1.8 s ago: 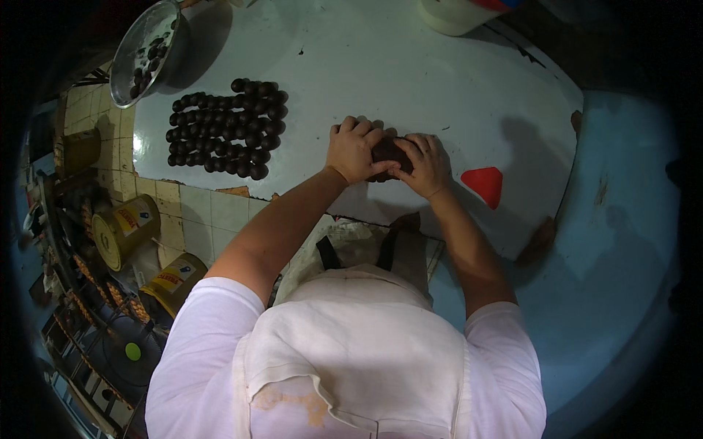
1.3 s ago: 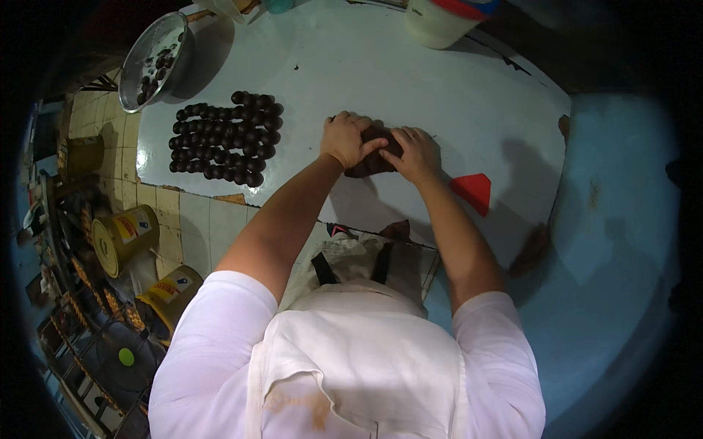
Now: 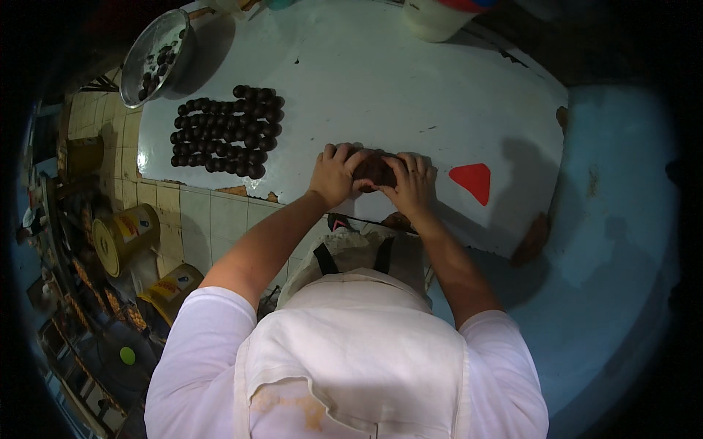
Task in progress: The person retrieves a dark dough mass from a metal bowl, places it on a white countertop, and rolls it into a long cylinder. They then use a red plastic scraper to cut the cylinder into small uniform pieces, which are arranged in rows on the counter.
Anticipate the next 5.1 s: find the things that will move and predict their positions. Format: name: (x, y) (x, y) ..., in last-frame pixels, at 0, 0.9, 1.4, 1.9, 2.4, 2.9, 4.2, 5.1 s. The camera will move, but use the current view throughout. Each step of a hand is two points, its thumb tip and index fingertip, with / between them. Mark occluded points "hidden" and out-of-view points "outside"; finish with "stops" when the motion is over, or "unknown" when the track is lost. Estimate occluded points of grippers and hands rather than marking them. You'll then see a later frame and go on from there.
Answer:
dark brown dough mass: (375, 171) (381, 167) (381, 143) (392, 165) (377, 193) (390, 153) (400, 149) (402, 143)
left hand: (368, 183)/(368, 151) (376, 183)/(374, 148) (378, 155)/(369, 124) (373, 186)/(374, 146) (372, 213)/(377, 177) (384, 168)/(382, 133) (397, 165)/(400, 130) (404, 149)/(402, 119)
right hand: (380, 188)/(388, 160) (381, 184)/(390, 161) (388, 155)/(394, 132) (464, 170)/(475, 158) (379, 211)/(386, 180) (395, 164)/(401, 138) (399, 168)/(413, 137) (405, 142)/(421, 121)

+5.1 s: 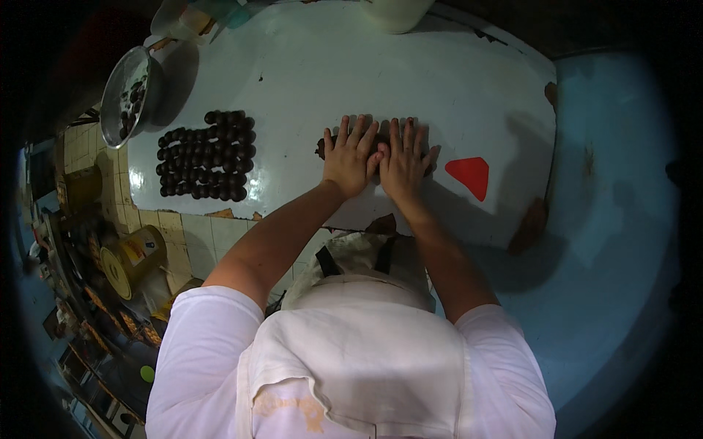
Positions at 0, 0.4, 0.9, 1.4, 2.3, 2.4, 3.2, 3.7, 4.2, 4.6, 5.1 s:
dark brown dough mass: (378, 147) (378, 133) (375, 157) (374, 180) (386, 134) (384, 135) (377, 184) (368, 174) (382, 127) (375, 182) (381, 172)
red plastic scraper: (470, 176) (470, 176) (470, 176) (470, 176) (470, 176) (470, 176) (483, 171) (485, 177) stops
left hand: (380, 153)/(374, 122) (381, 90)/(370, 65) (376, 145)/(368, 110) (371, 226)/(372, 191) (410, 93)/(393, 64) (408, 91)/(391, 60) (393, 211)/(389, 170) (366, 194)/(351, 151) (376, 102)/(350, 73) (365, 212)/(354, 173) (398, 201)/(393, 163)
right hand: (381, 145)/(396, 120) (394, 84)/(411, 67) (381, 134)/(391, 109) (387, 215)/(391, 189) (411, 90)/(429, 73) (412, 90)/(429, 72) (470, 177)/(488, 162) (372, 184)/(373, 155) (396, 87)/(410, 67) (381, 194)/(391, 164) (395, 181)/(406, 154)

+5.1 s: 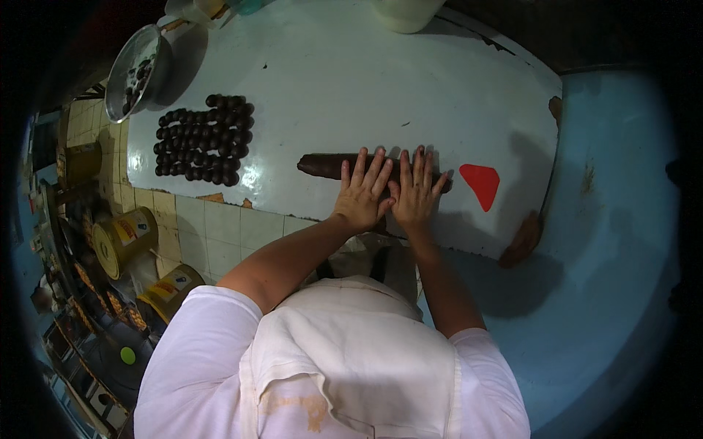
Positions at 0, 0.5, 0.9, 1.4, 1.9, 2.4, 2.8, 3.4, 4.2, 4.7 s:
dark brown dough mass: (376, 170) (392, 136) (375, 167) (362, 176) (362, 144) (362, 138) (354, 172) (358, 159) (361, 189) (371, 174)
left hand: (391, 201)/(388, 162) (413, 116)/(395, 82) (397, 202)/(393, 156) (330, 209)/(331, 172) (354, 138)/(345, 105) (348, 124)/(331, 92) (317, 183)/(326, 149) (339, 160)/(330, 137) (332, 218)/(334, 185) (371, 194)/(371, 158)
right hand: (389, 180)/(403, 154) (413, 106)/(433, 93) (399, 178)/(416, 153) (364, 193)/(370, 163) (367, 136)/(385, 108) (376, 108)/(394, 83) (356, 189)/(361, 161) (353, 171)/(367, 149) (363, 226)/(366, 205) (388, 189)/(403, 172)

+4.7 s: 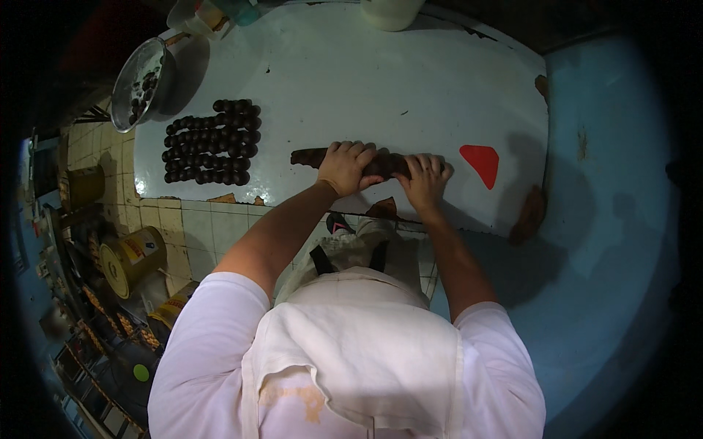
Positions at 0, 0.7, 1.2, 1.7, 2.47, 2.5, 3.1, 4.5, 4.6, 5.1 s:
dark brown dough mass: (376, 164) (369, 190) (368, 155) (364, 151) (372, 160) (373, 159) (373, 148) (370, 135) (369, 150) (371, 162)
red plastic scraper: (481, 162) (481, 162) (481, 162) (481, 162) (481, 162) (481, 162) (481, 162) (481, 162) (481, 162) (487, 148)
left hand: (379, 182)/(375, 148) (351, 234)/(359, 199) (364, 151)/(352, 122) (358, 138)/(350, 106) (397, 188)/(381, 144) (398, 182)/(382, 139) (402, 159)/(390, 116) (366, 130)/(348, 95) (365, 165)/(351, 126) (392, 210)/(391, 166)
right hand: (394, 177)/(406, 160) (379, 225)/(380, 198) (359, 129)/(371, 103) (363, 121)/(378, 96) (401, 155)/(415, 127) (402, 150)/(416, 123) (406, 143)/(418, 120) (367, 123)/(381, 95) (366, 158)/(374, 128) (477, 167)/(497, 156)

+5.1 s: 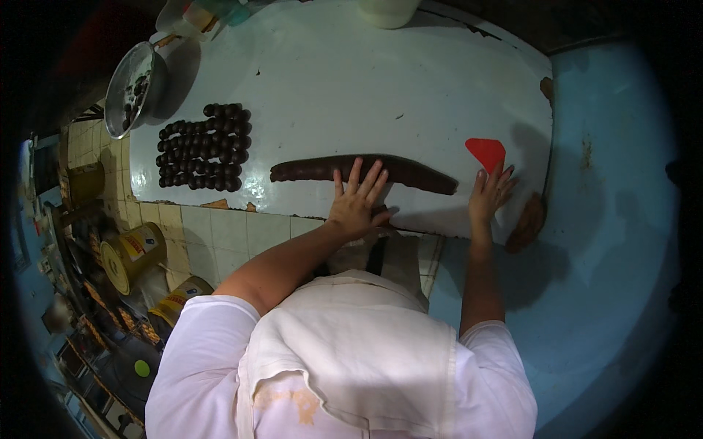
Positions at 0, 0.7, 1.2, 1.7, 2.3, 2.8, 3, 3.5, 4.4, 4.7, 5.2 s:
dark brown dough mass: (365, 168) (376, 128) (364, 175) (366, 121) (366, 175) (372, 134) (370, 137) (364, 174) (366, 175) (370, 188) (376, 153)
left hand: (386, 217)/(385, 172) (397, 114)/(377, 75) (366, 226)/(359, 182) (373, 103)/(345, 71) (375, 230)/(375, 185) (417, 127)/(393, 90) (416, 144)/(398, 100) (331, 205)/(337, 172) (330, 186)/(329, 164) (334, 205)/(339, 180) (364, 162)/(364, 134)
right hand: (476, 173)/(497, 161) (421, 111)/(440, 89) (378, 212)/(383, 183) (373, 94)/(393, 71) (405, 212)/(416, 184) (431, 112)/(454, 94) (430, 124)/(452, 105) (384, 206)/(382, 182) (376, 182)/(382, 165) (384, 204)/(390, 180) (395, 137)/(410, 110)

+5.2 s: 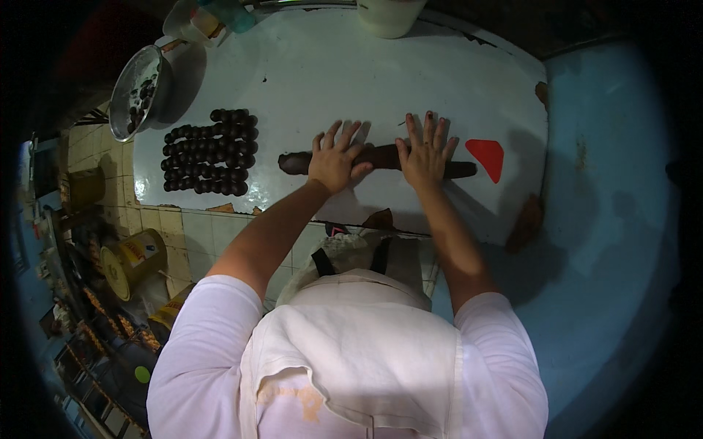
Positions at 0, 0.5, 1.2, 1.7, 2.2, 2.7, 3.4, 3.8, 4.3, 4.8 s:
dark brown dough mass: (379, 157) (378, 173) (385, 147) (376, 172) (370, 165) (372, 154) (381, 162) (384, 140) (374, 175) (369, 132)
left hand: (368, 166)/(367, 139) (359, 194)/(367, 160) (408, 138)/(395, 102) (402, 199)/(403, 157) (365, 180)/(349, 141) (363, 158)/(351, 120) (414, 182)/(402, 139) unknown
right hand: (397, 142)/(411, 115) (394, 178)/(404, 150) (424, 131)/(444, 114) (411, 180)/(421, 158) (366, 169)/(375, 138) (370, 140)/(388, 111) (424, 161)/(443, 138) (435, 126)/(456, 108) (378, 215)/(386, 184) (371, 115)/(391, 90)

